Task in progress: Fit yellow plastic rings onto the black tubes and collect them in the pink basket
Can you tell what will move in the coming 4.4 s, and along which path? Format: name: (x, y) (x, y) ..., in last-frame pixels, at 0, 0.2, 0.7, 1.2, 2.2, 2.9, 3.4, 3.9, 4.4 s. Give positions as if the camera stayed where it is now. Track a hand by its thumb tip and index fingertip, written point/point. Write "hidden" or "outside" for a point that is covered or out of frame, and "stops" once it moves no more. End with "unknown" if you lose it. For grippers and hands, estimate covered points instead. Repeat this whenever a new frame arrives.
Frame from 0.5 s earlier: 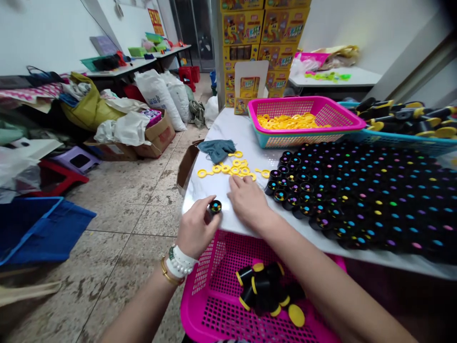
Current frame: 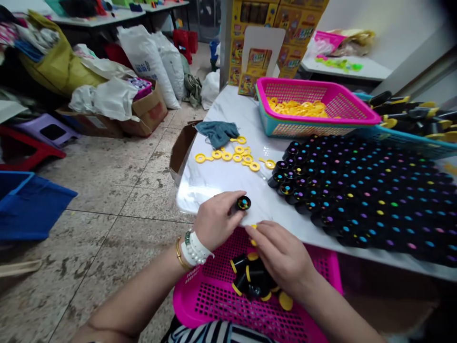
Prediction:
black tube: (242, 204) (250, 214) (251, 218) (249, 217) (250, 223) (211, 271) stops
yellow plastic ring with cap: (253, 234) (265, 222) (256, 215) (254, 215) (257, 220) (210, 278) stops
black tube: hidden hidden hidden hidden (282, 192) (269, 202) (266, 205) (270, 203) (270, 203)
yellow plastic ring with cap: (200, 158) (200, 158) (200, 158) (200, 158) (200, 158) (204, 162) (198, 161) (252, 227) (292, 230)
left hand: (242, 211)/(246, 193) (249, 218)/(253, 204) (251, 222)/(254, 212) (257, 223)/(252, 207) (261, 233)/(253, 219) (211, 165)/(208, 157) (247, 220)/(235, 203) (260, 234)/(257, 219) (296, 257)/(280, 204)
right hand: (258, 239)/(247, 228) (266, 221)/(263, 217) (253, 206)/(250, 205) (255, 207)/(249, 204) (290, 198)/(290, 194) (274, 205)/(275, 207) (268, 212)/(269, 201) (263, 242)/(263, 226) (295, 229)/(290, 227)

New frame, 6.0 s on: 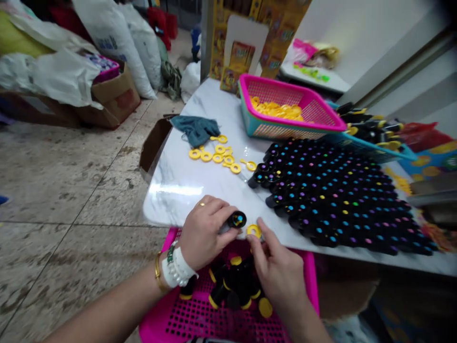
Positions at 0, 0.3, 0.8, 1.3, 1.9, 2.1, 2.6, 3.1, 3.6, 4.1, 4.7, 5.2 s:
black tube: (236, 220) (240, 221) (240, 222) (239, 223) (245, 224) (245, 224) (245, 224) (241, 222) (240, 249) (248, 293) hidden hidden
yellow plastic ring with cap: (253, 232) (267, 237) (260, 239) (236, 228) (242, 224) (248, 229) (251, 228) (247, 226) (246, 246) (263, 309) hidden hidden
yellow plastic ring with cap: (194, 153) (194, 153) (194, 153) (194, 153) (194, 153) (194, 153) (194, 153) (194, 153) (194, 153) (194, 153) (255, 240) (267, 256)
left hand: (242, 228)/(241, 214) (242, 231)/(241, 216) (243, 232)/(242, 217) (246, 233)/(238, 219) (246, 213)/(237, 224) (246, 221)/(243, 225) (247, 214)/(256, 218) (241, 216)/(250, 225) (242, 228)/(251, 227) (236, 211)/(236, 203) (248, 247)/(251, 238) (258, 189)/(253, 178)
right hand: (257, 239)/(262, 222) (275, 249)/(267, 232) (258, 238)/(259, 224) (242, 230)/(235, 215) (242, 227)/(239, 218) (244, 228)/(236, 212) (246, 213)/(243, 215) (255, 235)/(243, 222) (242, 237)/(240, 237) (261, 277)/(256, 277) (269, 246)/(260, 233) (268, 255)/(262, 241)

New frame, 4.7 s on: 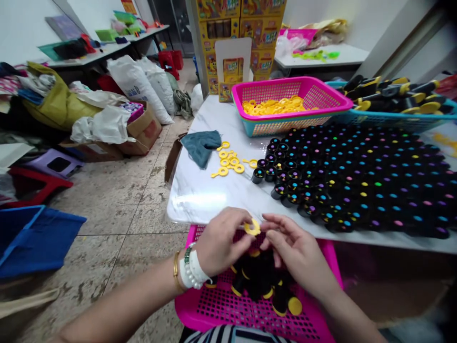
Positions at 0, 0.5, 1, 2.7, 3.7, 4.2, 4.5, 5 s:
yellow plastic ring with cap: (252, 228) (265, 241) (256, 224) hidden hidden hidden hidden hidden
black tube: (258, 176) (255, 178) (238, 213) (237, 206) (223, 208) (233, 210) (233, 211) (227, 209)
yellow plastic ring with cap: (224, 171) (224, 171) (224, 171) (224, 171) (240, 194) (238, 211) (236, 208) (233, 204)
left hand: (249, 235)/(251, 227) (259, 185)/(253, 176) (238, 220)/(238, 210) (244, 214)/(241, 204) (223, 214)/(222, 209) (234, 216)/(233, 206) (234, 216)/(233, 209) (236, 214)/(233, 215)
right hand: (267, 232)/(263, 224) (268, 241)/(265, 230) (261, 225)/(257, 211) (409, 271)/(395, 259) (240, 195)/(237, 195) (231, 203)/(243, 205) (227, 197)/(240, 201) (227, 196)/(231, 195)

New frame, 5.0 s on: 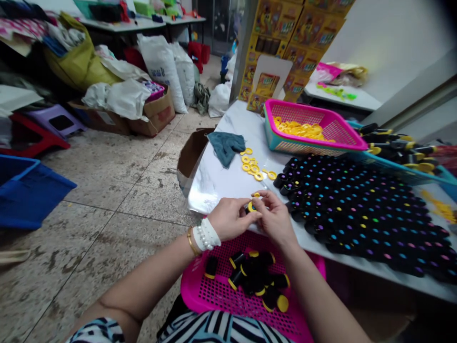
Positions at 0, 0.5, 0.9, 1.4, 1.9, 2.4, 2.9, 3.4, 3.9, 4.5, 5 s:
black tube: (248, 208) (249, 213) (250, 209) (256, 241) (282, 261) hidden hidden hidden hidden hidden hidden
yellow plastic ring with cap: (253, 205) (253, 211) (253, 207) (256, 236) hidden hidden hidden hidden hidden hidden hidden
yellow plastic ring with cap: (258, 176) (258, 176) (258, 176) (258, 176) (258, 191) (290, 257) (280, 264) (258, 212) (260, 213) (257, 212) (262, 233)
black tube: hidden hidden hidden hidden hidden (304, 204) (280, 209) (254, 212) (257, 213) (254, 213) (260, 236)
left hand: (258, 215)/(252, 215) (258, 218)/(253, 209) (255, 215)/(253, 202) (255, 242)/(258, 233) (262, 192)/(257, 193) (301, 231)/(295, 224) (275, 215)/(276, 207) (255, 218)/(260, 210) (258, 208)/(259, 212) (262, 219)/(260, 210) (257, 241)/(259, 227)
right hand: (254, 197)/(255, 197) (252, 202)/(253, 205) (254, 201)/(254, 206) (261, 229)/(258, 233) (290, 264)/(282, 266) (291, 250)/(291, 251) (284, 263)/(281, 256) (260, 204)/(262, 208) (258, 203)/(262, 210) (258, 208)/(263, 211) (259, 238)/(259, 227)

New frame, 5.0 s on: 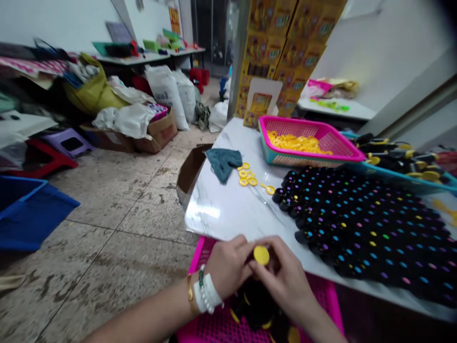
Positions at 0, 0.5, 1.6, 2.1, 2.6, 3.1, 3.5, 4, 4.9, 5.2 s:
black tube: (258, 259) (277, 278) hidden hidden hidden hidden hidden hidden hidden hidden
yellow plastic ring with cap: (243, 182) (241, 189) (271, 236) (259, 225) stops
black tube: hidden (277, 196) (255, 221) (253, 226) (254, 230) stops
left hand: (256, 264)/(258, 248) (243, 193)/(241, 193) (254, 228)/(258, 216) (259, 235)/(263, 231) (266, 239)/(262, 230) (260, 235)/(260, 232) (265, 228)/(265, 237) (261, 218)/(253, 240) (263, 235)/(258, 227) (262, 235)/(258, 227)
right hand: (258, 260)/(258, 248) (273, 282)/(268, 269) (280, 241)/(270, 239) (262, 219)/(266, 225) (259, 219)/(265, 226) (261, 218)/(267, 224) (263, 219)/(269, 225) (262, 219)/(266, 224) (274, 228)/(265, 221) (258, 223)/(256, 216)

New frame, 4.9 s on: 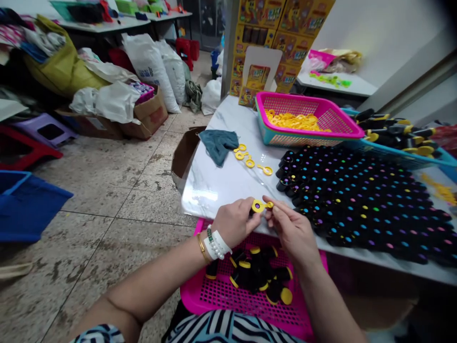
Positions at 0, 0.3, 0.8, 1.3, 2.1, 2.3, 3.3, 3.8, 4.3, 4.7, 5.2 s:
yellow plastic ring with cap: (259, 206) (258, 205) (263, 250) (279, 266) hidden hidden hidden hidden hidden hidden hidden
black tube: (254, 210) (254, 209) (263, 255) (282, 258) hidden hidden hidden hidden hidden hidden hidden
yellow plastic ring with cap: (267, 171) (267, 171) (267, 171) (260, 185) (284, 258) (269, 253) (260, 209) (260, 209) (257, 208) (256, 211) (251, 232)
black tube: hidden hidden hidden (282, 183) (282, 183) (279, 185) (257, 211) (257, 213) (254, 211) (252, 214) (250, 224)
left hand: (260, 214)/(255, 207) (259, 215)/(255, 207) (266, 264)/(264, 240) (261, 186)/(257, 185) (285, 191)/(277, 181) (279, 193)/(277, 185) (263, 207)/(257, 212) (261, 218)/(262, 210) (258, 218)/(262, 213) (254, 219)/(262, 210) (266, 185)/(267, 179)
right hand: (270, 207)/(262, 201) (255, 203)/(253, 196) (261, 244)/(261, 238) (280, 257)/(273, 258) (284, 246)/(274, 260) (273, 255)/(268, 262) (261, 206)/(267, 211) (271, 213)/(265, 208) (256, 205)/(246, 202) (255, 206)/(244, 205) (269, 231)/(256, 227)

